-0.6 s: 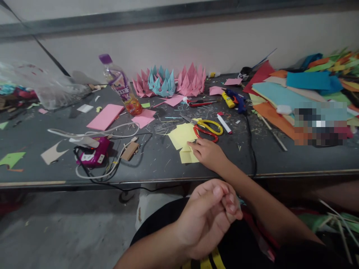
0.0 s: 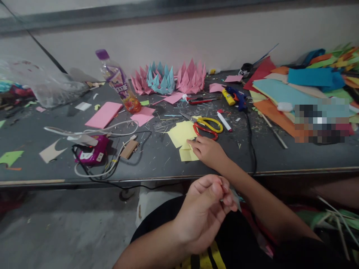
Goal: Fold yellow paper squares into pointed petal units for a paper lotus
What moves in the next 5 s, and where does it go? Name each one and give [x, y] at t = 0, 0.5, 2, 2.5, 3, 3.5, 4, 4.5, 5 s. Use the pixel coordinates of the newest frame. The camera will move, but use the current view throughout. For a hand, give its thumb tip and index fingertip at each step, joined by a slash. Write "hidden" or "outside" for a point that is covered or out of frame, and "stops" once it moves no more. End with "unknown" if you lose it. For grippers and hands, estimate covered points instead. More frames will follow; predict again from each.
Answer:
left hand: [225, 183]/[223, 191] [215, 173]/[220, 183] [140, 152]/[149, 167] [194, 162]/[194, 162] [201, 164]/[204, 164] [206, 169]/[207, 174] [205, 172]/[209, 173] [210, 180]/[222, 168] [207, 179]/[209, 177]
right hand: [193, 146]/[187, 141] [193, 146]/[187, 141] [193, 147]/[187, 142] [193, 146]/[187, 142] [206, 158]/[199, 160] [210, 169]/[201, 169] [212, 172]/[202, 174] [215, 167]/[208, 171] [219, 172]/[213, 170]

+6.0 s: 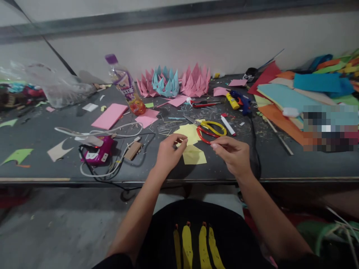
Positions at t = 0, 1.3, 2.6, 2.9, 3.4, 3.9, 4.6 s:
creased yellow paper square: [194, 155] [201, 151] [203, 148] [200, 149] stops
left hand: [185, 141]/[187, 141] [191, 151]/[195, 147] [187, 150]/[193, 146] [186, 152]/[194, 147] [227, 171]/[221, 166] [195, 154]/[200, 165] [245, 220]/[237, 224]
right hand: [211, 146]/[210, 146] [212, 142]/[218, 135] [213, 139]/[210, 138] [225, 133]/[217, 138] [238, 127]/[216, 127] [237, 129]/[216, 128] [233, 135]/[219, 135]

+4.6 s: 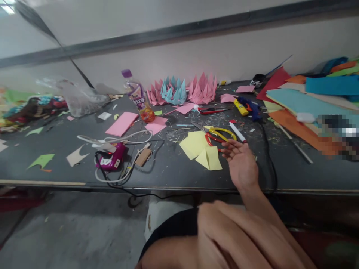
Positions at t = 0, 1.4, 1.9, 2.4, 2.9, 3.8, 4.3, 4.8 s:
right hand: [245, 141]/[230, 141] [241, 142]/[229, 142] [242, 145]/[234, 146] [236, 187]/[232, 181] [229, 179]/[228, 178] [230, 142]/[226, 145] [231, 145]/[227, 152] [226, 146]/[222, 147]

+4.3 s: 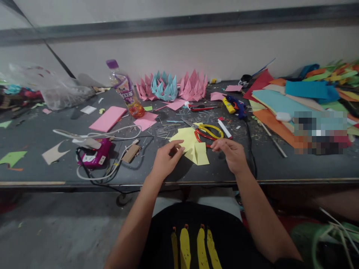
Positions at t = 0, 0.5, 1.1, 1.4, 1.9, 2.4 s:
left hand: [183, 148]/[184, 143] [182, 148]/[184, 142] [176, 144]/[176, 136] [179, 146]/[172, 132] [180, 147]/[181, 142] [179, 147]/[182, 142]
right hand: [217, 141]/[213, 148] [213, 142]/[209, 143] [222, 140]/[219, 150] [217, 141]/[222, 139] [224, 136]/[220, 137] [221, 137]/[220, 134]

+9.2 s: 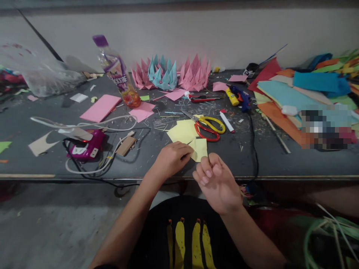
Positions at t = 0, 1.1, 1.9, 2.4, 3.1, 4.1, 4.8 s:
left hand: [190, 154]/[194, 154] [189, 151]/[193, 147] [189, 150]/[192, 152] [183, 143]/[187, 140] [184, 145]/[181, 136] [187, 147]/[189, 146] [186, 146]/[191, 144]
right hand: [214, 167]/[217, 173] [205, 145]/[194, 149] [199, 148]/[189, 154] [204, 143]/[191, 150] [207, 143]/[193, 149] stops

